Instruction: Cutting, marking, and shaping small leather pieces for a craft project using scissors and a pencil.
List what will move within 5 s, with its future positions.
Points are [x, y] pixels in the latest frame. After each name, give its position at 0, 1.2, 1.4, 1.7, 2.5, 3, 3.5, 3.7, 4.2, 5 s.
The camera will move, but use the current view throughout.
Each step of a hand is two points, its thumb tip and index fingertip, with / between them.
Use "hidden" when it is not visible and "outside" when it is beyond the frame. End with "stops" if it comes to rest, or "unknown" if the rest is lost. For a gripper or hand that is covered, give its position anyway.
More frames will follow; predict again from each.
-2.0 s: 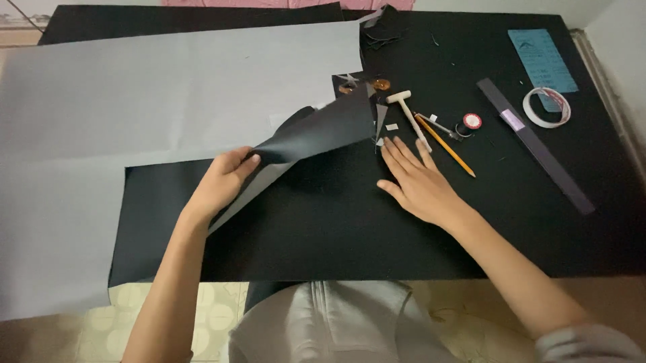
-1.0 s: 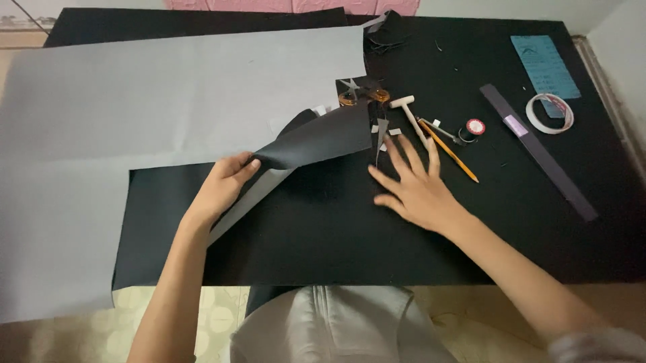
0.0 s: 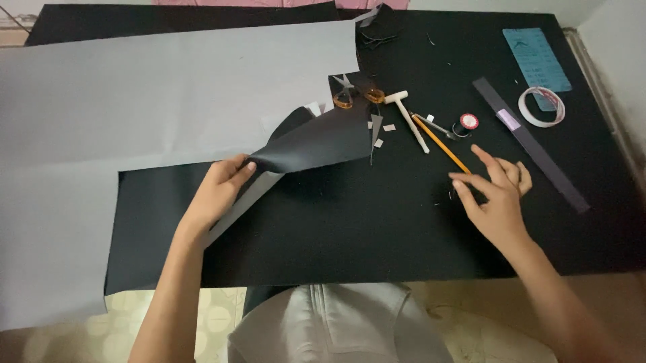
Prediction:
pointed grey leather scrap: [376, 128] [372, 124] [372, 124] [372, 124] [376, 142] [372, 140] [380, 145] [383, 146] [389, 150] hidden
right hand: [455, 186]/[449, 180] [362, 155]/[374, 122] [359, 167]/[364, 136] [367, 165]/[368, 137] [376, 143]/[375, 142] [375, 138]/[375, 136] [379, 148]/[377, 139] [380, 144]/[381, 138] [401, 131]/[399, 128] [385, 157]/[387, 145]

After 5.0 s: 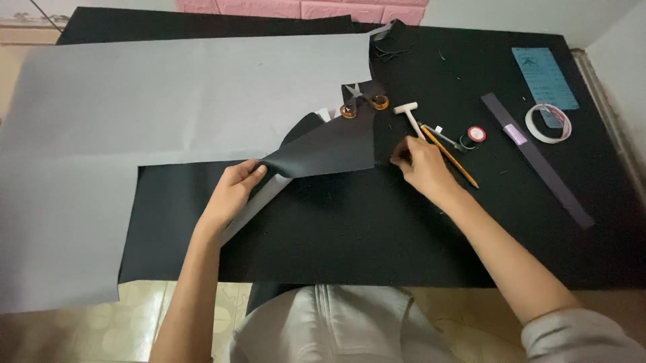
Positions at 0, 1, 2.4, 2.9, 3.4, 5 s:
large black leather sheet with grey backing: [248, 184] [247, 182] [248, 184] [248, 185] [248, 185] [219, 212]
pointed grey leather scrap: hidden [410, 197] [491, 210] [491, 210] [491, 210] hidden
left hand: [264, 167]/[272, 174] [263, 168]/[272, 173] [261, 172]/[269, 175] [262, 170]/[269, 178] [264, 170]/[268, 183] [306, 213]/[298, 189]
right hand: [394, 164]/[396, 153] [412, 193]/[409, 185] unknown

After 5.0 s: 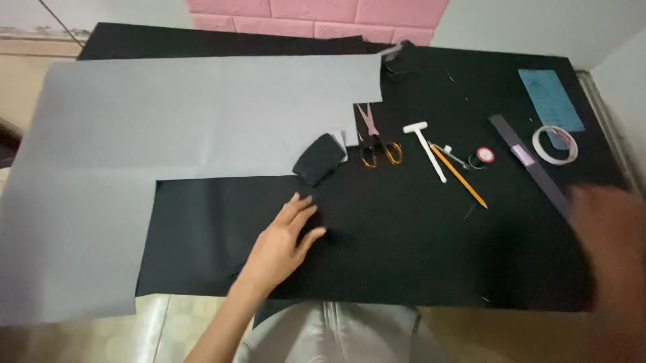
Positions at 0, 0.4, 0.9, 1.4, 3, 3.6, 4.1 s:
large black leather sheet with grey backing: [242, 227] [232, 227] [232, 227] [256, 230] [260, 85] outside [217, 1]
orange-handled scissors: [376, 139] [367, 127] [387, 172] [449, 167] [556, 230] [552, 239] [544, 234]
stack of small black and grey leather pieces: [320, 158] [320, 148] [363, 172] [413, 194] [555, 203] [544, 208] [531, 204]
left hand: [323, 228]/[315, 204] [328, 160]/[301, 134] [365, 184]/[354, 182] [217, 271]/[209, 234] [224, 145]/[212, 89] outside [219, 48]/[204, 30]

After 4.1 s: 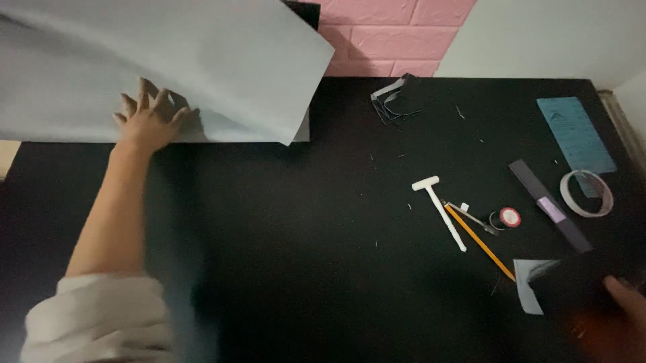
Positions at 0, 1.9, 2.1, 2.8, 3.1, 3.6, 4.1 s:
large black leather sheet with grey backing: [172, 71] [146, 194] stops
orange-handled scissors: [585, 327] hidden hidden [422, 274] [397, 242] [395, 252] [395, 252]
stack of small black and grey leather pieces: [565, 285] hidden outside [356, 359] [345, 304] [339, 283] [347, 289]
sewing needle: [496, 286] [496, 286] [496, 286] [496, 286] [496, 286] [515, 294] [537, 303]
left hand: [185, 111]/[168, 88] outside outside [348, 302]/[340, 283] [332, 274]/[325, 245] [332, 256]/[308, 226] [324, 253]/[308, 223]

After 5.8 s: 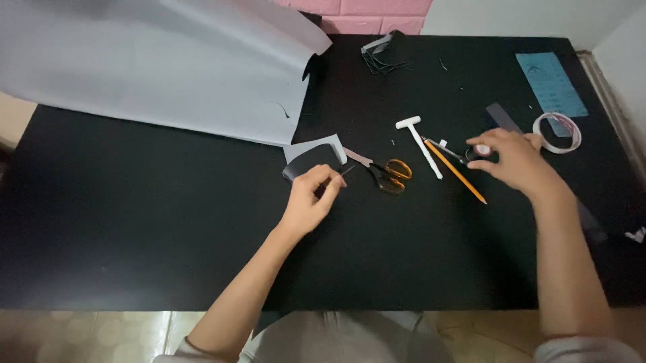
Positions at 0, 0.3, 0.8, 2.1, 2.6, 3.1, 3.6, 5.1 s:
black thread spool with red end: [479, 151] [494, 103] [404, 108] [393, 149] [408, 145] [416, 140] [468, 123] [480, 121]
left hand: [339, 179]/[342, 189] [345, 176]/[349, 171] [347, 181]/[347, 166] [320, 141]/[321, 150] [254, 117]/[255, 125] [92, 125]/[86, 139] outside [342, 162]/[336, 146]
right hand: [472, 166]/[466, 142] [496, 115]/[499, 85] [422, 112]/[413, 105] [400, 126]/[382, 135] [405, 125]/[402, 133] [410, 121]/[412, 127] [470, 104]/[466, 107] [345, 173]/[341, 156]

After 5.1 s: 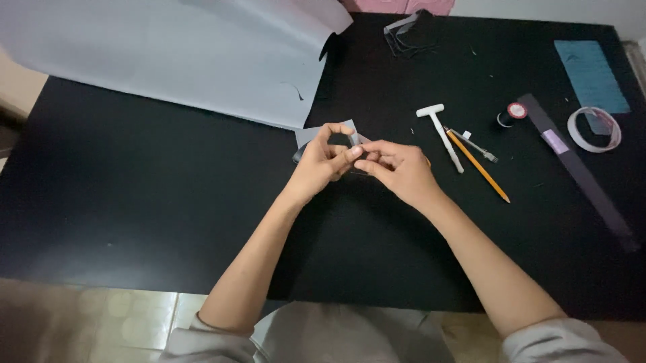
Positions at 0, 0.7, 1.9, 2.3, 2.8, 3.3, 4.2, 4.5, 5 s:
sewing needle: [361, 175] [361, 175] [361, 175] [360, 169] [358, 159] [355, 146] [373, 152] [374, 155] [377, 163]
left hand: [358, 153]/[353, 135] [347, 140]/[347, 134] [360, 168]/[356, 165] [361, 167]/[362, 166] [357, 177]/[362, 171] [357, 147]/[354, 142] [379, 169]/[381, 153] [379, 169]/[384, 154] [381, 174]/[388, 161]
right hand: [360, 165]/[357, 146] [372, 150]/[371, 145] [404, 126]/[403, 125] [405, 126]/[402, 127] [405, 126]/[403, 127] [414, 121]/[410, 123] [376, 152]/[377, 147] [375, 156]/[380, 150] [378, 159]/[383, 157]

